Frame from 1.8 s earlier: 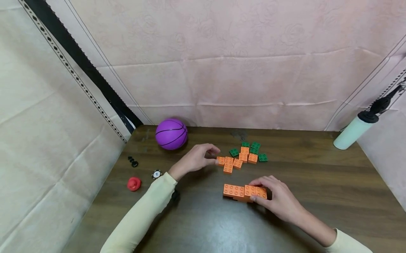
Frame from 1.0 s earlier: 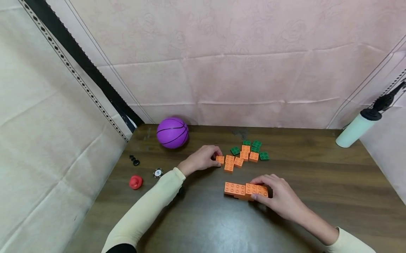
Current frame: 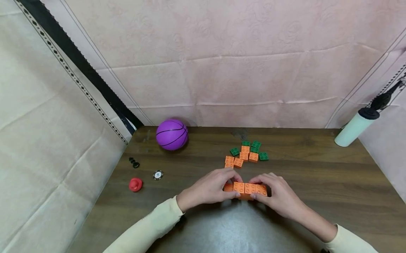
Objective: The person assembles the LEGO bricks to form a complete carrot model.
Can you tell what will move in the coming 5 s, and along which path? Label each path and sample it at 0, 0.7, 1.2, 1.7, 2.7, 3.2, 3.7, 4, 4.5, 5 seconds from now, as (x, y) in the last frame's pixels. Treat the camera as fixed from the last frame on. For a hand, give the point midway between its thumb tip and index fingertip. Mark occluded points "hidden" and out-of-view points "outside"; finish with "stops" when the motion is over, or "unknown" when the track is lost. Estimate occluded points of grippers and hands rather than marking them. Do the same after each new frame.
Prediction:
left hand: (240, 189) (240, 190) (240, 191) (241, 191) (241, 191) (225, 165) (225, 166) (227, 168) (221, 169) (222, 169)

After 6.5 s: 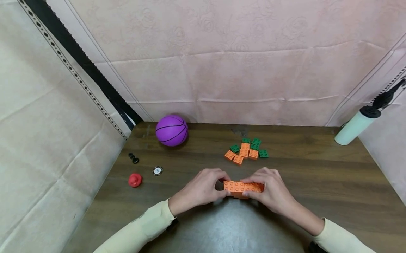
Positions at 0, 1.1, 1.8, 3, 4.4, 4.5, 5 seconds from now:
right hand: (240, 189) (240, 188) (240, 188) (241, 188) (241, 183) (244, 177) (254, 158)

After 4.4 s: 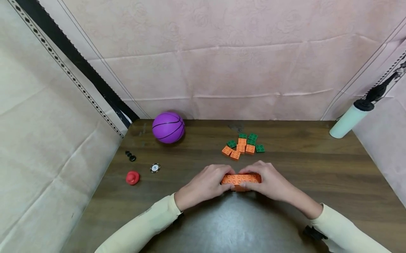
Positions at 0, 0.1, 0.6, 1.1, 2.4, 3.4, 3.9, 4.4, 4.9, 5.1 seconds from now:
orange square LEGO brick: (250, 149) (250, 149) (250, 149) (250, 150) (253, 158) (251, 178) stops
right hand: (239, 178) (241, 173) (251, 153) (249, 145) (252, 158) (250, 179) stops

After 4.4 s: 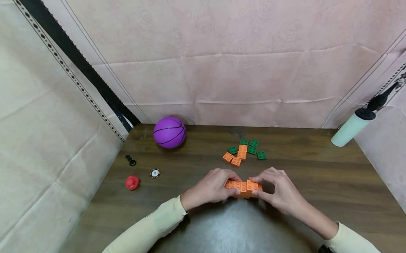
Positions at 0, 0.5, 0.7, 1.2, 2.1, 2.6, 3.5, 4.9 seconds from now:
orange square LEGO brick: (228, 157) (228, 157) (228, 157) (228, 157) (228, 157) (228, 157) (230, 160) (240, 182)
left hand: (239, 188) (240, 188) (240, 188) (240, 188) (222, 156) (227, 156) (227, 160) (238, 185)

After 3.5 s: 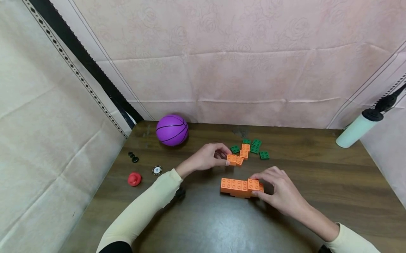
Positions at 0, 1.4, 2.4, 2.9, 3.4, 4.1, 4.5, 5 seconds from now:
orange square LEGO brick: (232, 160) (241, 182) (242, 182) (241, 182) (242, 183) (241, 182) hidden hidden
left hand: (229, 159) (240, 184) (240, 186) (239, 186) (240, 185) (239, 185) (233, 165) (235, 158)

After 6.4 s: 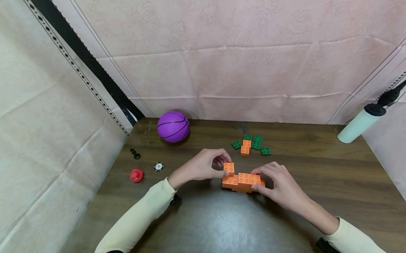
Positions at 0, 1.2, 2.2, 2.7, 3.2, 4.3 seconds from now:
orange square LEGO brick: (229, 168) (233, 176) (233, 178) (233, 177) (233, 176) hidden
left hand: (227, 170) (233, 180) stops
right hand: (250, 182) (250, 182) (250, 182) (251, 182) (252, 166) (245, 150)

